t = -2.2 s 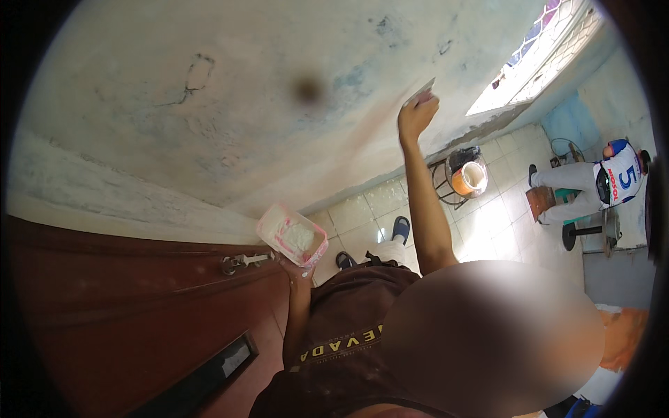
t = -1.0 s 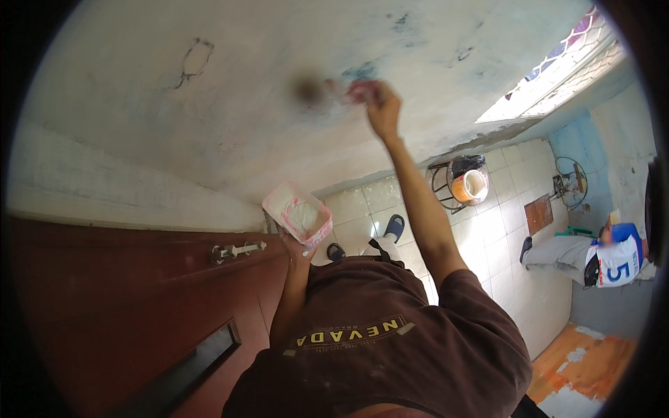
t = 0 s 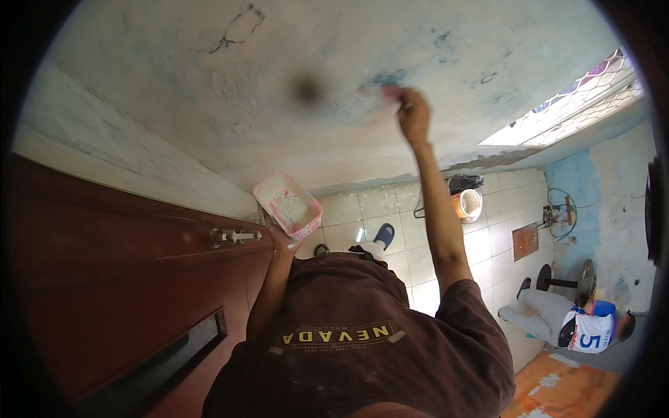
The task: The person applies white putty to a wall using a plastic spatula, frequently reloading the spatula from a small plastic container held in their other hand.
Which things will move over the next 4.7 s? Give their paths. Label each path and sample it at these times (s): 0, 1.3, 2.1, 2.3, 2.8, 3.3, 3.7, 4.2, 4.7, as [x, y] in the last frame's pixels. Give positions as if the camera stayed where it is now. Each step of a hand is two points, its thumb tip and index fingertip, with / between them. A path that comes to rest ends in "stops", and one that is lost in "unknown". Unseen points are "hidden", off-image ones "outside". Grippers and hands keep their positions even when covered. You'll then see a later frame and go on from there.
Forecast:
pink plastic putty container: [287, 206] [282, 210] [281, 211] [281, 208] [281, 211] [301, 206] [329, 204] [345, 198] [371, 189]
red plastic spatula: [390, 94] [366, 99] [399, 78] [319, 164] [517, 59] [368, 161] [528, 68] [394, 149] [531, 61]
left hand: [271, 205]/[286, 191] [257, 213]/[273, 198] [259, 215]/[272, 199] [262, 215]/[276, 198] [263, 219]/[274, 203] [288, 209]/[300, 193] [319, 211]/[327, 194] [351, 206]/[348, 189] [358, 196]/[367, 179]
right hand: [408, 106]/[398, 93] [360, 120]/[360, 109] [387, 101]/[391, 84] [326, 164]/[316, 155] [502, 78]/[509, 61] [375, 165]/[365, 156] [524, 82]/[529, 71] [405, 151]/[397, 144] [523, 79]/[532, 67]

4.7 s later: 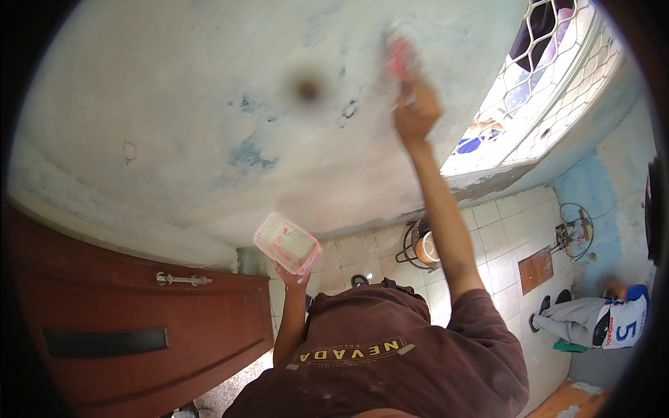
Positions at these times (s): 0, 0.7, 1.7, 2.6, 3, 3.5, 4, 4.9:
pink plastic putty container: [287, 243] [297, 241] [305, 239] [266, 255] [232, 285] [209, 307] [222, 296] [205, 302]
red plastic spatula: [399, 55] outside outside outside [198, 200] [203, 303] [214, 302] [206, 309]
left hand: [273, 251]/[283, 235] [281, 247]/[292, 232] [285, 243]/[298, 227] [247, 255]/[261, 241] [211, 290]/[220, 272] [188, 304]/[203, 282] [198, 301]/[215, 282] [190, 312]/[207, 288]
right hand: [401, 83]/[398, 63] [495, 1]/outside [528, 4]/outside [293, 39]/[290, 3] [204, 210]/[202, 201] [214, 308]/[210, 294] [226, 313]/[221, 299] [217, 312]/[217, 301]

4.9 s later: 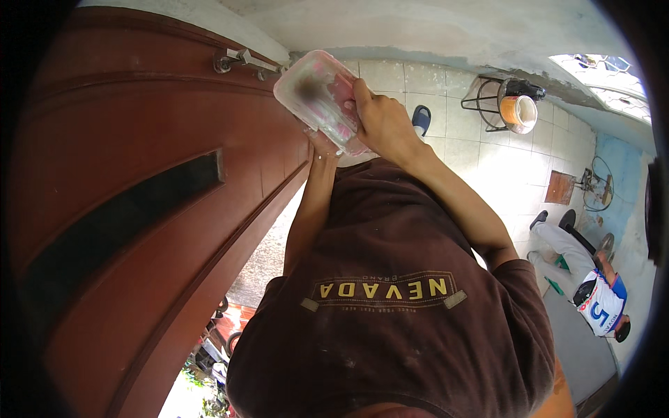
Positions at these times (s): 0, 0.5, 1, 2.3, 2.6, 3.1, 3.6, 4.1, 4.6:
pink plastic putty container: [319, 99] [336, 89] [333, 94] [342, 97] [338, 95] [335, 98] [355, 111] [349, 97] [322, 85]
red plastic spatula: [337, 104] [347, 90] [346, 94] [421, 59] [437, 24] outside outside outside outside
left hand: [295, 114]/[323, 82] [312, 98]/[330, 74] [304, 101]/[322, 77] [318, 105]/[338, 84] [316, 103]/[332, 80] [317, 108]/[326, 82] [348, 120]/[348, 101] [336, 113]/[339, 88] [293, 90]/[314, 66]
right hand: [354, 109]/[360, 93] [361, 99]/[369, 87] [358, 104]/[360, 78] [442, 57]/[439, 50] [455, 29]/[451, 26] outside outside outside outside

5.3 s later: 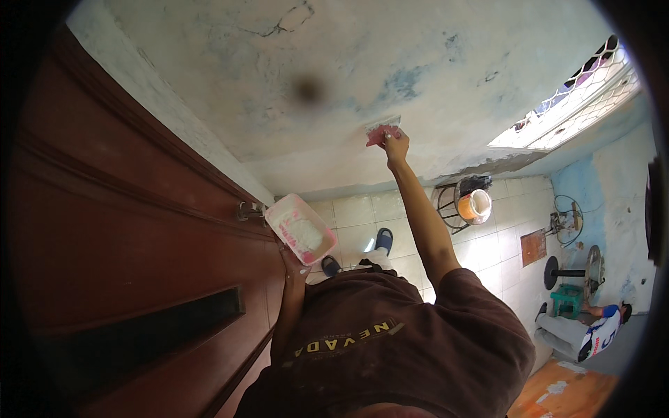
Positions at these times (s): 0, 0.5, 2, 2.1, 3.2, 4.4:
red plastic spatula: [383, 131] [317, 109] [423, 86] [436, 82] [280, 111] [465, 107]
left hand: [280, 238]/[294, 224] [280, 237]/[295, 225] [281, 232]/[297, 222] [281, 232]/[298, 222] [286, 231]/[303, 219] [290, 223]/[309, 215]
right hand: [384, 127]/[381, 127] [322, 104]/[319, 101] [423, 93]/[429, 83] [430, 88]/[436, 78] [288, 122]/[281, 109] [463, 105]/[458, 102]

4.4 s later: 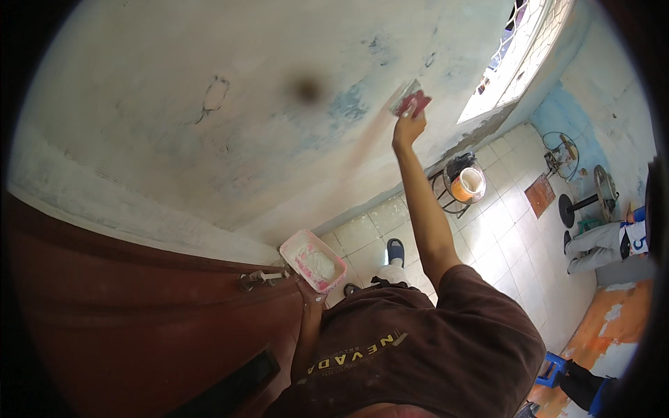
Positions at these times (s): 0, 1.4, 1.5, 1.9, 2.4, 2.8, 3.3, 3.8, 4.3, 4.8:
pink plastic putty container: [313, 261] [310, 266] [312, 268] [312, 270] [310, 269] [309, 263] [307, 256] [313, 240] [310, 252] [310, 259]
red plastic spatula: [410, 100] [250, 174] [305, 164] [353, 112] [318, 164] [397, 93] [400, 123] [302, 96] [400, 108] [363, 139]
left hand: [292, 269]/[307, 256] [289, 274]/[301, 260] [291, 274]/[305, 261] [292, 279]/[304, 265] [290, 279]/[303, 264] [290, 270]/[302, 255] [295, 261]/[301, 246] [298, 246]/[309, 230] [297, 260]/[306, 244] [292, 268]/[304, 250]
right hand: [407, 99]/[401, 98] [267, 184]/[256, 170] [312, 170]/[308, 157] [351, 116]/[356, 107] [320, 173]/[314, 159] [398, 91]/[403, 84] [400, 128]/[400, 117] [313, 119]/[310, 99] [398, 109]/[401, 102] [363, 149]/[363, 131]

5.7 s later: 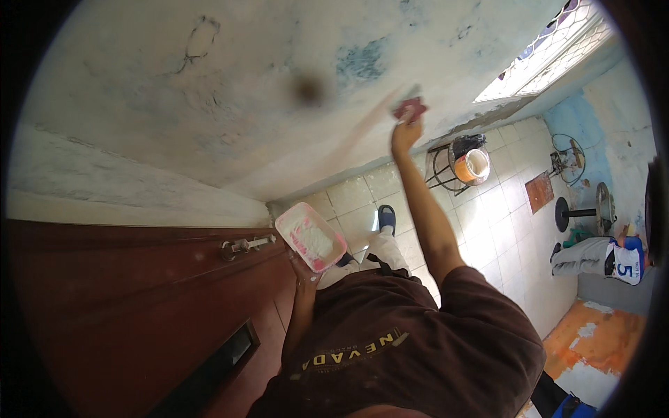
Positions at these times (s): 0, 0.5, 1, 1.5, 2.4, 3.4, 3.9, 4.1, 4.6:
pink plastic putty container: [310, 237] [307, 236] [309, 243] [302, 227] [299, 229] [290, 233] [288, 231] [287, 235] [283, 229]
red plastic spatula: [409, 106] [255, 131] [414, 99] [339, 124] [406, 119] [377, 104] [371, 124] [410, 94] [300, 147]
left hand: [290, 240]/[303, 226] [287, 241]/[302, 228] [289, 250]/[302, 237] [283, 236]/[297, 222] [279, 233]/[293, 219] [280, 234]/[287, 217] [275, 235]/[286, 219] [274, 237]/[286, 220] [267, 240]/[278, 222]
right hand: [409, 107]/[409, 101] [268, 139]/[263, 126] [410, 101]/[414, 95] [341, 137]/[337, 116] [402, 123]/[402, 114] [379, 104]/[382, 103] [366, 125]/[362, 121] [405, 98]/[410, 92] [308, 141]/[297, 137]

